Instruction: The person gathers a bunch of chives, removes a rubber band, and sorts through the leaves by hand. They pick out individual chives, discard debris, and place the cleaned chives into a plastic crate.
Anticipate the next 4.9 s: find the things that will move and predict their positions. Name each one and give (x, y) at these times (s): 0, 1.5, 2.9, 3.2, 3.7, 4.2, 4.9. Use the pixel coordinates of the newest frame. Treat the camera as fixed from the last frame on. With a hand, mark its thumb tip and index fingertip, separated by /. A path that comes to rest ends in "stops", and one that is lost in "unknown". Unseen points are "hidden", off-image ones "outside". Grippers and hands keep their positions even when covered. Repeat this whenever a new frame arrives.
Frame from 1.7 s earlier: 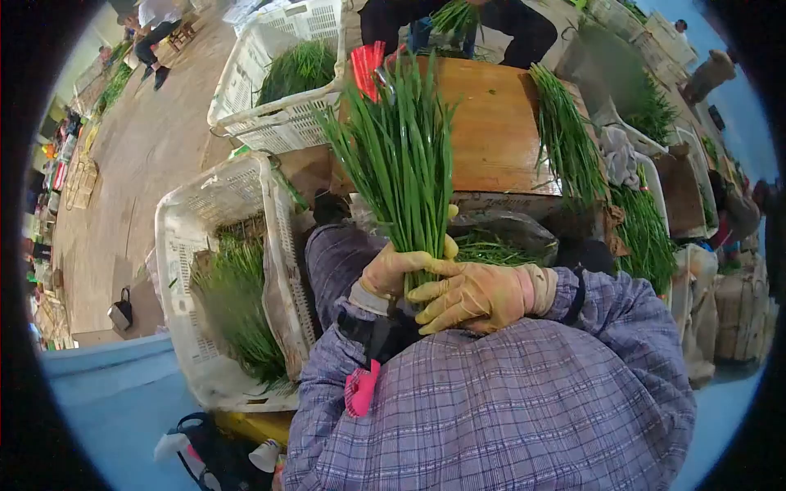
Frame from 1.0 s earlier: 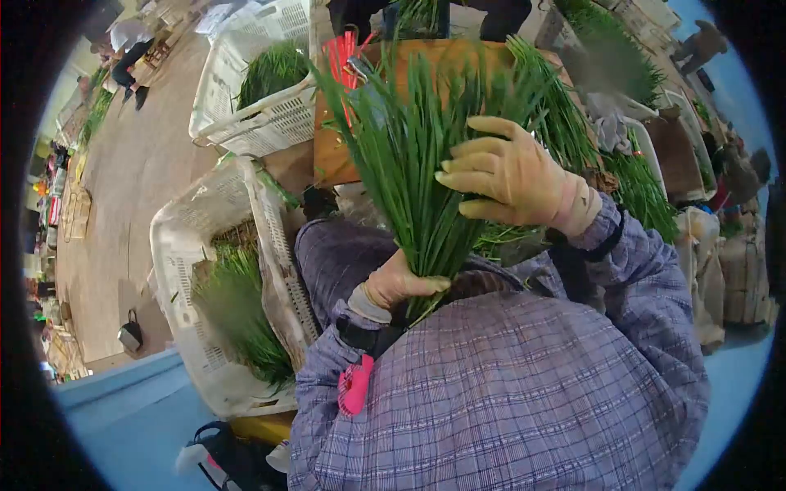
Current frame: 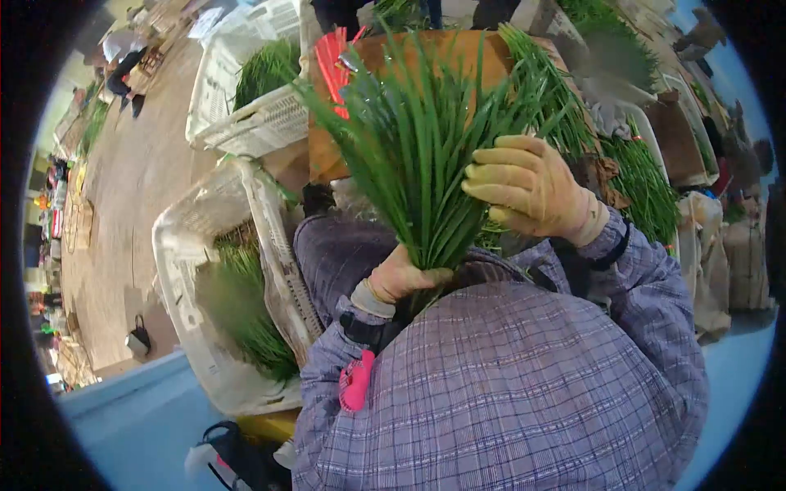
bunch of green chives: (427, 172) (490, 191) (467, 158) (465, 168) (459, 161) (453, 182) (447, 164)
brown rag: (608, 178) (608, 178) (641, 164) (490, 106) (438, 91) (457, 101) (532, 37)
left hand: (449, 280)/(458, 231) (467, 163)/(498, 140) (477, 158)/(482, 156) (474, 170)/(486, 168) (466, 172)/(475, 181) (462, 179)/(473, 180) (462, 177)/(458, 163)
right hand: (494, 208)/(474, 187) (495, 211)/(456, 207) (649, 143)/(644, 136) (505, 139)/(496, 111) (448, 93)/(436, 87) (450, 128)/(436, 112) (569, 20)/(546, 9)

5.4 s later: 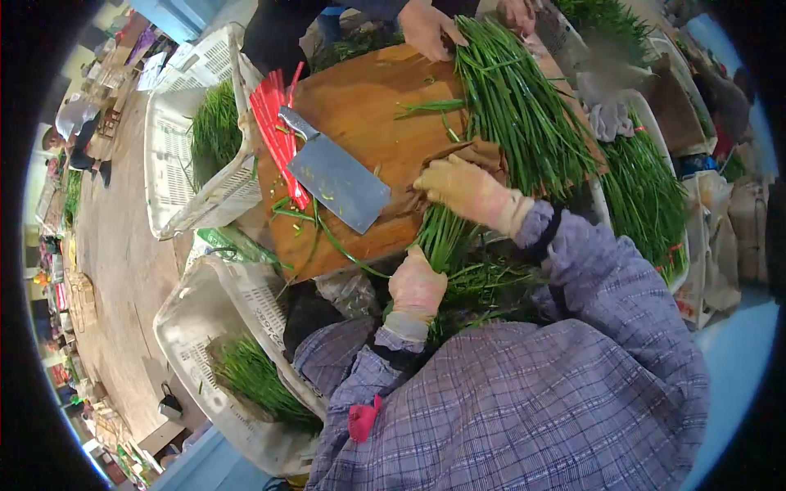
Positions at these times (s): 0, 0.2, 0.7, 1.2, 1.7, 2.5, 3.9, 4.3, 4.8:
bunch of green chives: (436, 255) (435, 248) (428, 243) (418, 243) (398, 241) (384, 242) (395, 141) (403, 138) (414, 159)
brown rag: (461, 166) (448, 155) (664, 180) (639, 204) (617, 223) stops
left hand: (438, 273)/(417, 253) (437, 271)/(417, 254) (441, 269)/(433, 248) (438, 285)/(441, 250) (409, 286)/(421, 248) (413, 277)/(420, 233) (434, 120)/(364, 96) (445, 124)/(397, 82) (462, 51)/(455, 65)
right hand: (439, 199)/(425, 189) (450, 122)/(436, 119) (723, 192)/(721, 172) (545, 170)/(543, 171) (445, 172)/(456, 169) (475, 215)/(477, 182) (513, 217)/(503, 208) (511, 216)/(501, 209) (507, 216)/(497, 205)

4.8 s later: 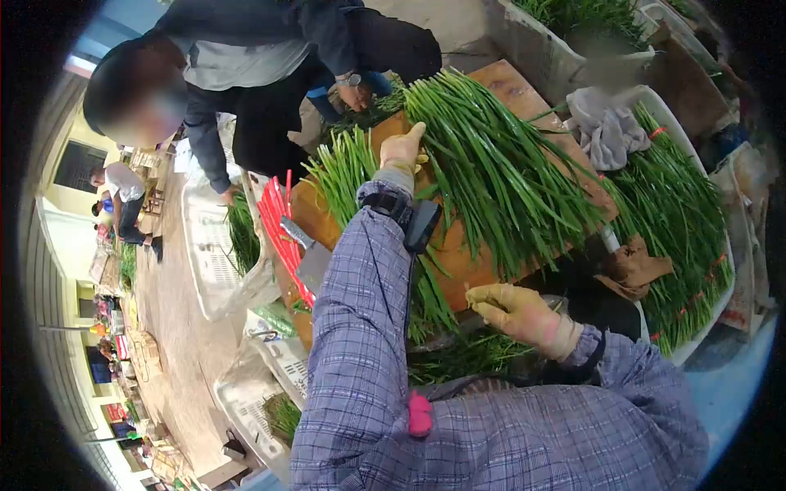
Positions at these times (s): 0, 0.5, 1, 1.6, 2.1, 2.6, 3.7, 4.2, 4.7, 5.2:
brown liner sheet: (333, 432) (333, 432) (333, 432) (333, 432) (333, 432) (333, 432) (333, 432) (333, 432) (333, 432) (332, 408)
left hand: (420, 124)/(421, 139) (404, 135)/(409, 136) (405, 137)/(411, 142) (381, 137)/(381, 140) (334, 108)/(333, 113) (361, 118)/(359, 120) (410, 232)/(410, 226) (437, 366)/(435, 361) (319, 458)/(321, 455) (338, 436)/(331, 439)
right hand: (480, 308)/(473, 296) (480, 314)/(474, 301) (474, 256)/(462, 237) (425, 179)/(405, 157) (423, 177)/(405, 157) (423, 179)/(406, 159) (425, 178)/(404, 159) (404, 316)/(378, 287) (413, 394)/(402, 376) (410, 390)/(398, 379)

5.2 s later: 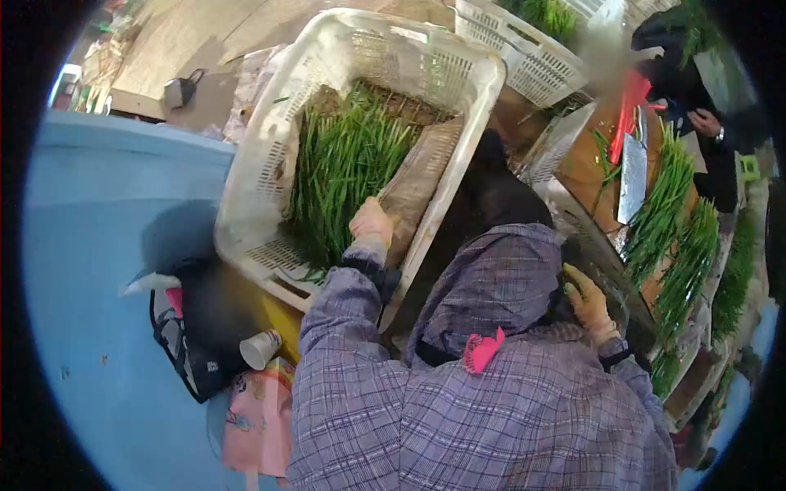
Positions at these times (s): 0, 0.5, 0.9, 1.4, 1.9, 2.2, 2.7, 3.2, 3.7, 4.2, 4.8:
brown liner sheet: (415, 184) (433, 180) (422, 184) stops
left hand: (393, 215)/(370, 206) (419, 235)/(418, 225) (340, 158)/(329, 155) (355, 130)/(313, 121) (379, 133)/(341, 126) (347, 131)/(315, 138) (347, 129)/(314, 139) (366, 140)/(334, 139) (372, 132)/(345, 125) (381, 134)/(347, 122) (360, 133)/(339, 113)
right hand: (571, 285)/(570, 266) (564, 290)/(561, 274) (562, 288)/(560, 273) (555, 282)/(552, 271) (551, 282)/(549, 274) stops

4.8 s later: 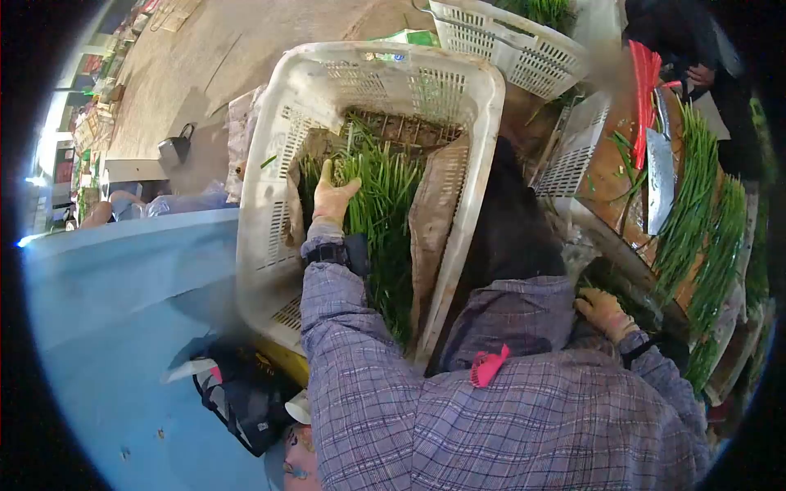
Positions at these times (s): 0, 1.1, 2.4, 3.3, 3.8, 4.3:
bunch of green chives: (359, 209) (307, 305) (720, 381) hidden (749, 287) hidden
left hand: (357, 179)/(331, 159) (235, 264)/(248, 252) (665, 434)/(679, 434) unknown
right hand: (577, 305)/(579, 295) (593, 319)/(590, 306) (735, 374)/(719, 348) unknown

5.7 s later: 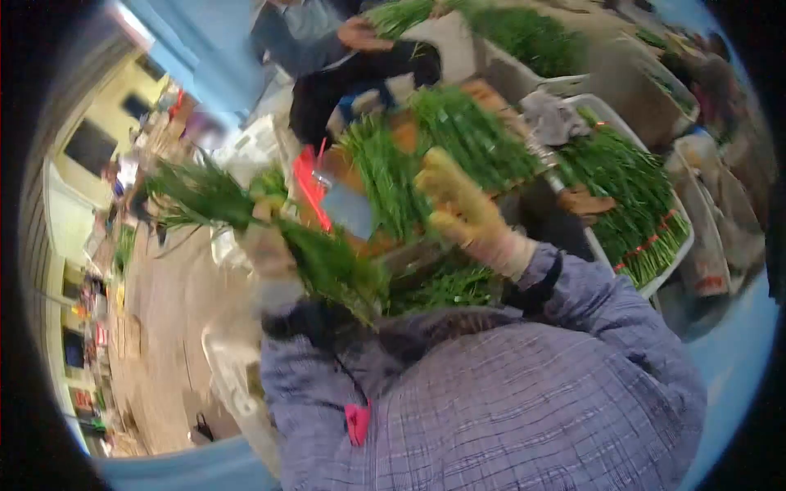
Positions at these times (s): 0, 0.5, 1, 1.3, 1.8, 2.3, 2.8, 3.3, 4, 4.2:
bunch of green chives: (282, 233) (278, 187) (229, 211) (243, 200) (279, 182) (286, 184) (282, 184) (319, 195) (288, 211) (280, 214)
left hand: (279, 205)/(290, 194) (283, 164)/(286, 160) (181, 179)/(190, 173) (204, 165)/(209, 158) (228, 140)/(245, 138) (229, 146)/(244, 142) (232, 147)/(246, 142) (243, 160)/(253, 155) (228, 187)/(231, 177) (223, 192)/(224, 182)
right hand: (431, 225)/(438, 159) (363, 279)/(327, 216) (455, 287)/(446, 270) (380, 270)/(372, 258) (338, 240)/(344, 225) (377, 269)/(370, 257) (412, 282)/(410, 269) (409, 241)/(403, 223) (403, 235)/(402, 232) (431, 244)/(432, 239)

